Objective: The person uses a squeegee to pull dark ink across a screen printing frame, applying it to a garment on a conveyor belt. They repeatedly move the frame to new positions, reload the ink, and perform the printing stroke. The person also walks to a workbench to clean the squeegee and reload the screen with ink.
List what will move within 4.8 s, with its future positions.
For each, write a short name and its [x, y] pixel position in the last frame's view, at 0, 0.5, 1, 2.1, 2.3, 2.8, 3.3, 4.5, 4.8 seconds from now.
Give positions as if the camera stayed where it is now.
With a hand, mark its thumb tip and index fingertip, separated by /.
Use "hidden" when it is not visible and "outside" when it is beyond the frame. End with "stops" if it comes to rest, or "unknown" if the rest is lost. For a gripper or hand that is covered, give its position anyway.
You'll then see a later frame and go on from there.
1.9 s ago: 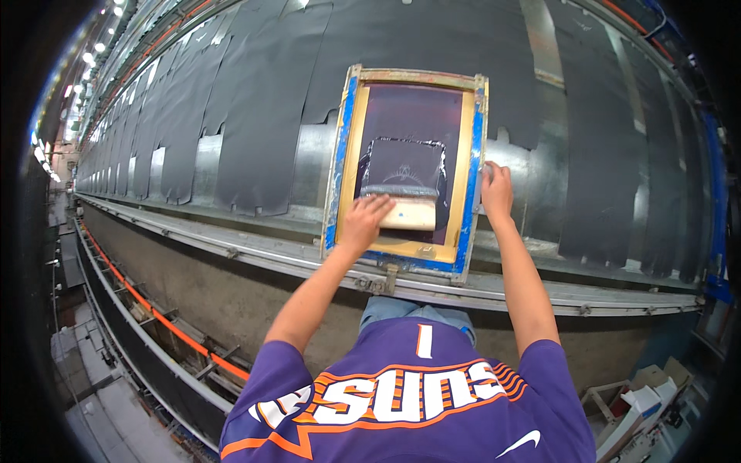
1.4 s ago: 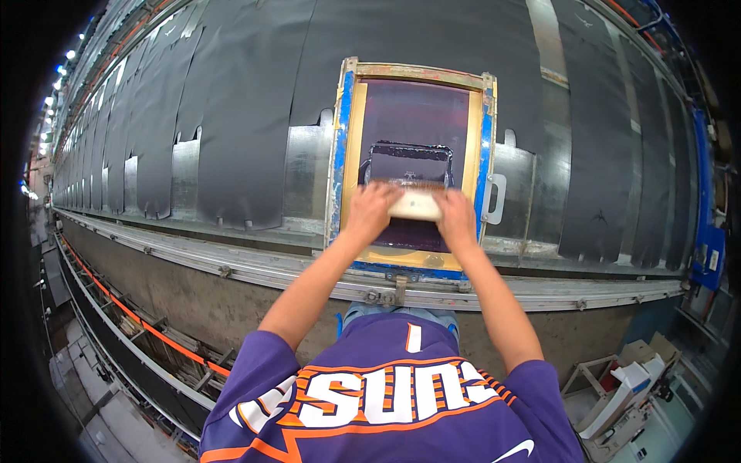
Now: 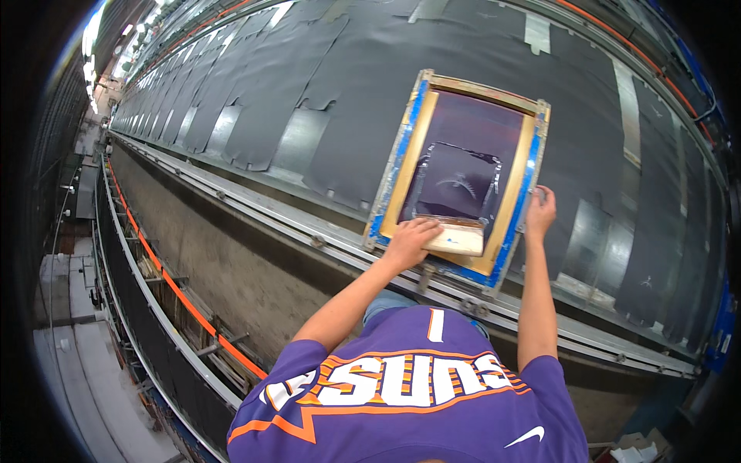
wooden screen printing frame with blue tape: [461, 176] [382, 159] [378, 152] [378, 152] [389, 159] [321, 136] [271, 132] [262, 126] [262, 126]
wooden-handled squeegee: [452, 237] [356, 217] [382, 142] [361, 202] [362, 204] [297, 185] [252, 179] [271, 128] [256, 165]
left hand: [424, 248]/[442, 227] [332, 224]/[347, 207] [360, 142]/[376, 136] [336, 202]/[351, 192] [338, 202]/[352, 192] [280, 193]/[287, 177] [239, 188]/[244, 173] [260, 131]/[267, 123] [246, 168]/[254, 159]
right hand: [537, 190]/[540, 188] [450, 169]/[453, 165] [400, 156]/[405, 142] [393, 197]/[407, 185] [454, 169]/[460, 166] [373, 134]/[381, 136] [307, 128]/[315, 128] [280, 136]/[280, 125] [263, 170]/[266, 158]

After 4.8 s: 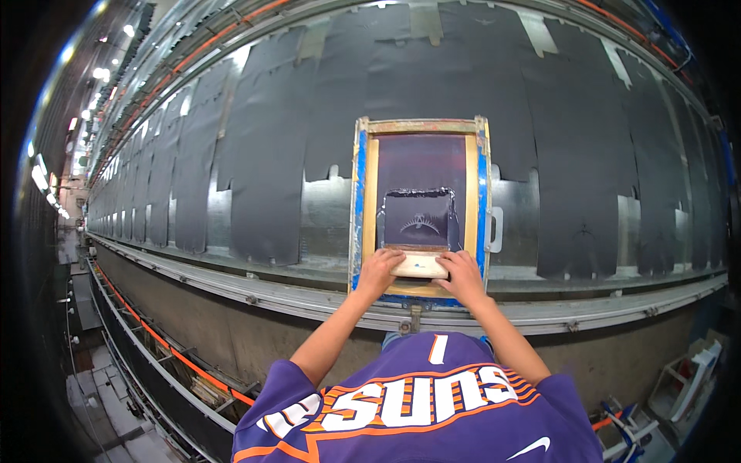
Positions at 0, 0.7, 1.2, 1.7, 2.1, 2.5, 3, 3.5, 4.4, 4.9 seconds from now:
wooden screen printing frame with blue tape: [420, 208] [375, 205] [287, 211] [288, 210] [288, 210] [288, 210] [288, 210] [261, 205] [210, 213] [210, 213]
wooden-handled squeegee: [417, 264] [373, 264] [279, 260] [276, 232] [278, 242] [278, 204] [281, 250] [247, 253] [205, 238] [202, 242]
left hand: [391, 270]/[403, 256] [351, 279]/[358, 259] [265, 272]/[266, 257] [261, 242]/[266, 230] [266, 247]/[271, 236] [266, 210]/[270, 200] [267, 256]/[270, 245] [238, 263]/[238, 250] [198, 245]/[199, 236] [197, 245]/[198, 237]
right hand: [439, 270]/[439, 253] [449, 185]/[454, 185] [329, 203]/[335, 199] [294, 223]/[302, 202] [297, 256]/[291, 242] [297, 207]/[292, 195] [335, 205]/[347, 193] [285, 188]/[298, 189] [215, 217]/[221, 208] [210, 252]/[207, 241]

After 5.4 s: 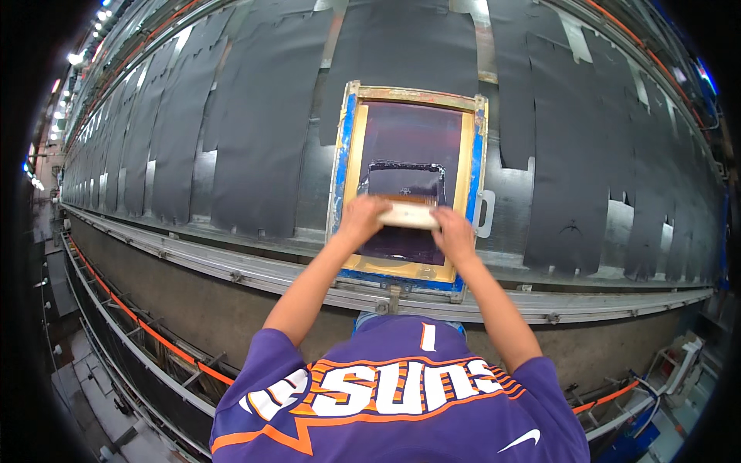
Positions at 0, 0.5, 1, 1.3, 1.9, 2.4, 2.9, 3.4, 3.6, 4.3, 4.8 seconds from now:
wooden screen printing frame with blue tape: [408, 185] [406, 182] [310, 171] [276, 176] [273, 177] [273, 177] [273, 177] [273, 177] [273, 175] [195, 175] [192, 178]
wooden-handled squeegee: [406, 214] [403, 238] [298, 234] [257, 234] [260, 165] [260, 187] [268, 175] [263, 222] [264, 226] [183, 223] [184, 200]
left hand: [377, 219]/[388, 208] [376, 247]/[387, 231] [277, 247]/[282, 231] [242, 247]/[244, 232] [244, 174]/[250, 161] [245, 195]/[251, 182] [250, 180]/[257, 168] [247, 231]/[252, 215] [249, 236]/[252, 220] [176, 234]/[175, 220] [176, 209]/[178, 198]
right hand: [437, 229]/[433, 213] [485, 182]/[488, 179] [376, 163]/[379, 162] [326, 168]/[331, 165] [277, 177]/[275, 161] [281, 199]/[275, 182] [287, 187]/[283, 171] [333, 172]/[344, 164] [336, 160]/[341, 156] [216, 168]/[220, 165] [198, 179]/[202, 168]

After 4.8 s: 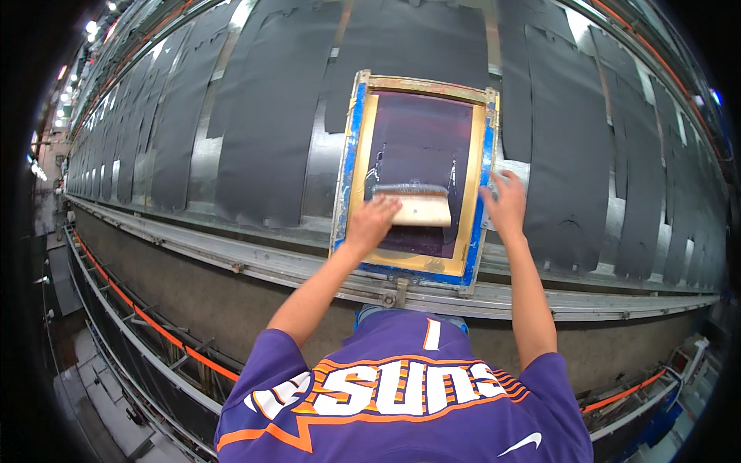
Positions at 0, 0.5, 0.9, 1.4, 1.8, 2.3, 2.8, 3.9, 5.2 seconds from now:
wooden screen printing frame with blue tape: [418, 176] [418, 176] [418, 176] [418, 176] [397, 168] [281, 164] [276, 164] [276, 164] [192, 161]
wooden-handled squeegee: [415, 210] [414, 228] [423, 170] [412, 228] [388, 236] [264, 220] [272, 175] [267, 211] [178, 209]
left hand: [386, 220]/[399, 204] [386, 229]/[399, 218] [393, 174]/[405, 161] [384, 237]/[396, 222] [357, 248]/[369, 228] [245, 230]/[251, 215] [252, 182]/[260, 171] [249, 210]/[257, 204] [170, 219]/[171, 208]
right hand: [483, 188]/[490, 174] [441, 245]/[439, 226] [452, 181]/[450, 165] [496, 185]/[504, 178] [479, 161]/[482, 159] [338, 154]/[342, 152] [300, 160]/[309, 145] [287, 223]/[285, 206] [212, 153]/[217, 149]

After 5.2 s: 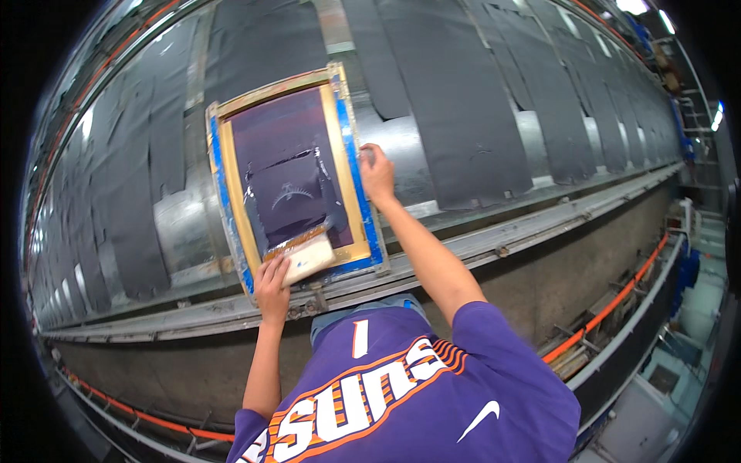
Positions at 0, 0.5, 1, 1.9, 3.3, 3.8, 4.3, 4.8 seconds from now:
wooden screen printing frame with blue tape: [291, 183] [293, 186] [293, 186] [308, 178] [161, 237] [150, 243] stops
wooden-handled squeegee: [302, 258] [287, 175] [294, 187] [315, 239] [168, 295] [141, 231] [151, 260] [158, 280]
left hand: [285, 280]/[290, 261] [267, 192]/[275, 177] [269, 198]/[279, 185] [302, 259]/[304, 238] [167, 310]/[160, 296] [138, 241]/[142, 230] [144, 265]/[145, 255] [151, 286]/[151, 278]
right hand: [363, 153]/[365, 148] [316, 175]/[312, 155] [325, 187]/[315, 173] [378, 139]/[375, 138] [185, 212]/[187, 208] [147, 239]/[144, 223] [163, 258]/[156, 250] [168, 277]/[168, 258]

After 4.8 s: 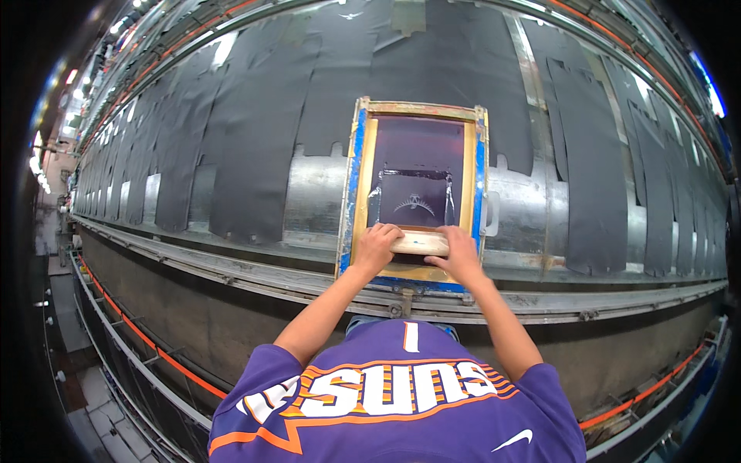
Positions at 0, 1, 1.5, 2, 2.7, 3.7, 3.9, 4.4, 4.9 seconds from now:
wooden screen printing frame with blue tape: [416, 193] [264, 184] [259, 186] [259, 186] [259, 186] [193, 189] [195, 190] [181, 191] [181, 191]
wooden-handled squeegee: [416, 242] [258, 229] [255, 222] [256, 222] [255, 225] [182, 229] [182, 232] [184, 180] [184, 193]
left hand: [388, 244]/[400, 235] [245, 243]/[247, 227] [240, 225]/[247, 215] [241, 219]/[250, 212] [239, 225]/[246, 219] [175, 234]/[176, 223] [175, 239]/[176, 227] [179, 186]/[183, 181] [176, 197]/[179, 190]
right hand: [440, 245]/[451, 223] [320, 171]/[325, 169] [301, 180]/[309, 172] [274, 223]/[269, 214] [269, 228]/[275, 210] [218, 181]/[222, 178] [219, 181]/[223, 178] [188, 185]/[190, 173] [194, 195]/[191, 187]

